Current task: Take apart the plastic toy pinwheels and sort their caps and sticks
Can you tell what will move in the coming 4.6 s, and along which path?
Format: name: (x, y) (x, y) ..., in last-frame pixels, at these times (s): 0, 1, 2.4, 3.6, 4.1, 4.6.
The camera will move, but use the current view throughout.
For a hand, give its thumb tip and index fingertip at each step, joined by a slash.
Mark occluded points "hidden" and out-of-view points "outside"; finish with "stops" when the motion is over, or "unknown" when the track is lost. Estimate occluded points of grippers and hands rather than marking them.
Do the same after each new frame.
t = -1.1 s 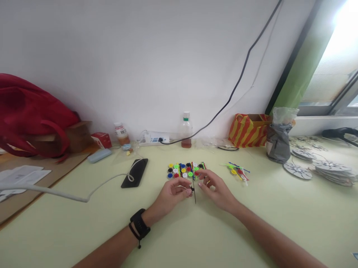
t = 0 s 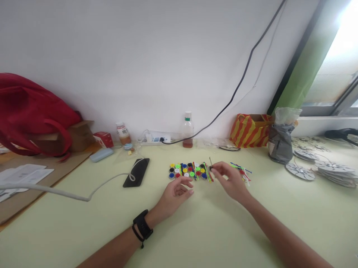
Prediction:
black stick with black cap: (212, 169) (225, 166) stops
clear plastic zip bag: (206, 144) (206, 144) (206, 144) (198, 142) (191, 142) (197, 149)
blue stick with blue cap: (240, 167) (233, 164) (229, 163) hidden hidden hidden
left hand: (194, 192)/(193, 183) (197, 201)/(196, 204) (197, 201)/(195, 206) (193, 139)/(190, 138) (187, 139)/(186, 145) (192, 151)/(188, 155)
right hand: (213, 171)/(213, 171) (230, 168)/(232, 165) (232, 159)/(232, 156) (204, 136)/(206, 130) (191, 153)/(192, 146) (205, 138)/(207, 137)

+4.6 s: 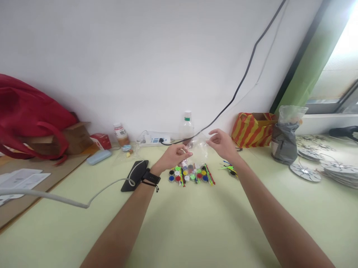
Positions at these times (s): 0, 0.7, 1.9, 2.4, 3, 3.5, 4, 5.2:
clear plastic zip bag: (199, 151) (197, 152) (203, 149) (202, 150) (205, 151) (204, 150) (200, 152) (187, 162)
left hand: (194, 154)/(190, 157) (191, 162)/(190, 155) (189, 149)/(188, 151) (188, 144)/(192, 146) (189, 143)/(192, 146) (207, 161)/(204, 133) (202, 164)/(203, 138) (188, 158)/(194, 155)
right hand: (207, 140)/(209, 139) (204, 143)/(205, 137) (211, 153)/(194, 147) (214, 156)/(190, 146) (220, 154)/(193, 146) (214, 136)/(193, 138) (207, 133)/(191, 150) (227, 140)/(228, 139)

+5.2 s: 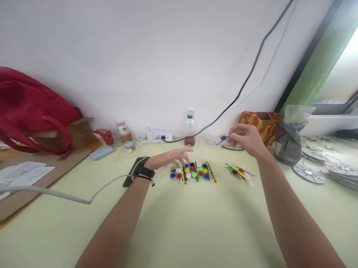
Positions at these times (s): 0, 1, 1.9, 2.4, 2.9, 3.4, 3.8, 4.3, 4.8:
clear plastic zip bag: (187, 159) (189, 159) (188, 161) (188, 161) (188, 161) (188, 162) (187, 161) (186, 152) (198, 153)
blue stick with blue cap: (223, 138) (194, 155) (185, 161) (180, 164) (182, 164) (182, 165) (182, 164) (182, 158) hidden
green stick with green cap: (232, 167) (232, 167) (232, 167) (230, 149) (213, 143) (194, 160) (188, 160) (187, 152) (189, 152)
right hand: (229, 138)/(230, 137) (207, 150)/(205, 149) (228, 168)/(226, 165) (234, 148)/(230, 148) (216, 141)/(216, 139) (200, 153)/(202, 155) (204, 149)/(202, 150) (223, 148)/(225, 149) (232, 166)/(232, 164)

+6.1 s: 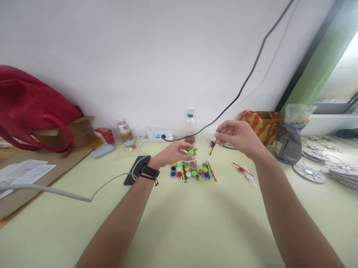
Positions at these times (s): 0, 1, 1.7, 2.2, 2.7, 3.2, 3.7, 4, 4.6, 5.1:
black stick with black cap: (213, 144) (208, 157) (203, 159) (202, 160) (206, 159) (205, 159) (203, 158) (203, 159) (204, 155) (212, 156)
clear plastic zip bag: (197, 156) (196, 159) (196, 160) (195, 159) (196, 159) (195, 158) (195, 158) (195, 159) (197, 153) (203, 153)
green stick with green cap: (191, 152) (191, 151) (190, 152) (189, 152) (191, 152) (190, 149) (189, 149) (189, 151) (190, 145) (202, 146)
yellow stick with yellow cap: (211, 150) (205, 163) (201, 164) (200, 165) (203, 164) (202, 163) (200, 162) (200, 163) (201, 159) (209, 161)
red stick with red cap: (242, 169) (242, 169) (241, 163) (224, 128) (200, 149) (197, 158) (195, 158) (195, 159) (196, 155) (204, 157)
white stick with white cap: (249, 177) (249, 177) (249, 177) (249, 177) (249, 177) (249, 177) (232, 145) (220, 136) (205, 147) hidden
left hand: (197, 159)/(199, 153) (197, 159)/(199, 151) (196, 158)/(196, 154) (195, 159)/(196, 154) (198, 158)/(199, 153) (195, 158)/(197, 149) (194, 157)/(197, 149) (195, 158)/(195, 151) (196, 151)/(197, 146) (199, 150)/(201, 141)
right hand: (213, 135)/(218, 135) (210, 142)/(213, 143) (236, 161)/(234, 160) (232, 122)/(231, 119) (205, 142)/(205, 146) (232, 154)/(235, 152) (234, 138)/(235, 139) (231, 121)/(230, 118) (207, 133)/(209, 143) (211, 139)/(212, 142)

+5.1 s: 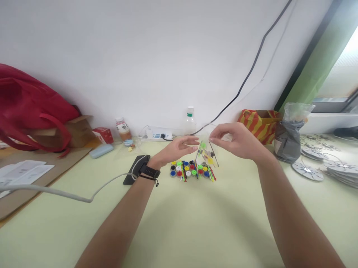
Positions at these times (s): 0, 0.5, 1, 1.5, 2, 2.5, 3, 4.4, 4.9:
black stick with black cap: (213, 154) (208, 157) (214, 163) (212, 190) (206, 192) (207, 195) (204, 196) (200, 193) (200, 192)
clear plastic zip bag: (204, 152) (201, 153) (206, 163) (203, 186) (199, 190) (199, 191) (197, 192) (193, 189) (193, 188)
green stick with green cap: (202, 145) (197, 152) (204, 157) (200, 185) (200, 185) (196, 191) (194, 193) (191, 189) (191, 188)
yellow stick with yellow cap: (210, 160) (207, 163) (212, 169) (210, 195) (206, 198) (207, 200) (204, 202) (200, 200) (200, 199)
red stick with red cap: (204, 156) (205, 162) (206, 168) (203, 195) (198, 194) (199, 199) (197, 200) (192, 198) (192, 197)
left hand: (199, 149)/(201, 140) (207, 160)/(206, 150) (213, 163)/(212, 162) (209, 197)/(212, 183) (201, 191)/(202, 180) (192, 180)/(194, 179) (195, 183)/(198, 183) (180, 169)/(183, 169) (186, 175)/(186, 168)
right hand: (212, 138)/(212, 140) (208, 135)/(208, 138) (208, 154)/(212, 155) (210, 154)/(205, 154) (204, 177)/(201, 176) (201, 180)/(202, 179) (201, 182)/(200, 175) (209, 170)/(204, 173) (204, 173)/(203, 170)

